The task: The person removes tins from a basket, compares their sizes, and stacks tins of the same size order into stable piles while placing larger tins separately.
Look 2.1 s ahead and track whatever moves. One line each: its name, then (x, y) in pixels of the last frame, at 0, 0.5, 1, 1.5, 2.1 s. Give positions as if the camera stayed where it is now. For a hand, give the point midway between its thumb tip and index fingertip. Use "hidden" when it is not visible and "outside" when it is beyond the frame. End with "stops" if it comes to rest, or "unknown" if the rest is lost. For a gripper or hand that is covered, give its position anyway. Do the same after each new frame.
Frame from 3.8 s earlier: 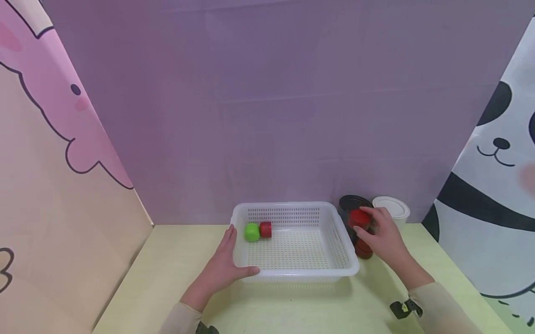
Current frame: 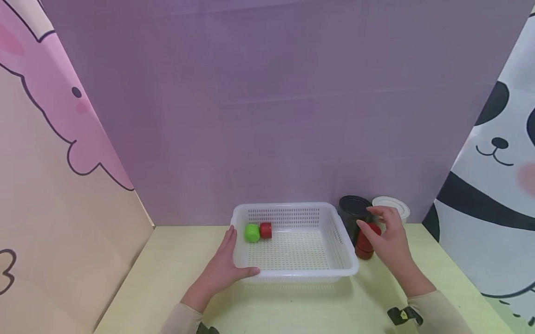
right hand: (369, 215) (338, 214) (313, 215) (293, 210) (282, 214)

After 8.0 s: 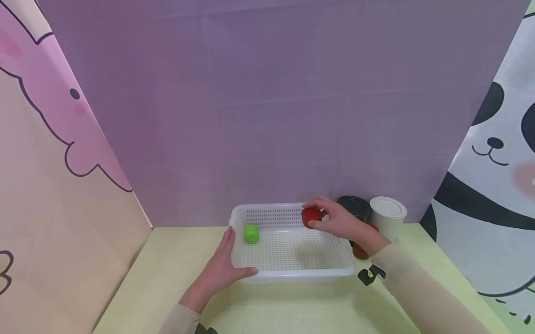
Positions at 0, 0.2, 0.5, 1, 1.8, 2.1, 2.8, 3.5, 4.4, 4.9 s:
small red tin: (312, 217) (318, 217) (328, 215) (345, 215) (365, 216) (369, 218) (371, 222) stops
right hand: (316, 214) (322, 213) (330, 211) (347, 211) (367, 209) (371, 211) (374, 216) (374, 217) (375, 214) (375, 208)

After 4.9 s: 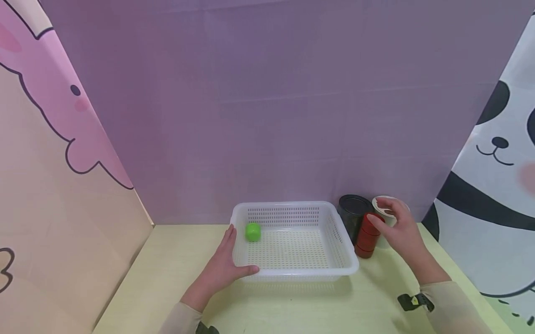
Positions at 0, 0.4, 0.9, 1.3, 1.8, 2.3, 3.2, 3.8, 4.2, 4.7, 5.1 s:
right hand: (377, 208) (367, 203) (337, 200) (311, 202) (284, 208) (270, 211) (263, 225) (262, 225) (261, 226) (261, 228) (260, 231)

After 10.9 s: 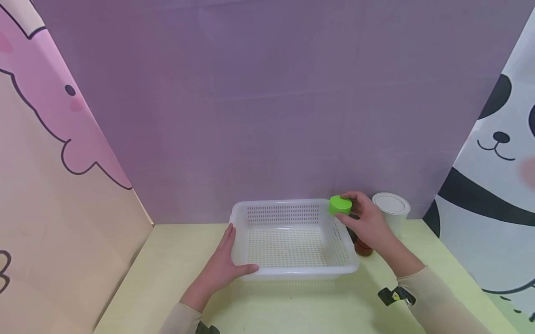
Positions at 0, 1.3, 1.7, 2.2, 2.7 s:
small green tin: (340, 205) (376, 208) stops
right hand: (346, 205) (381, 207) stops

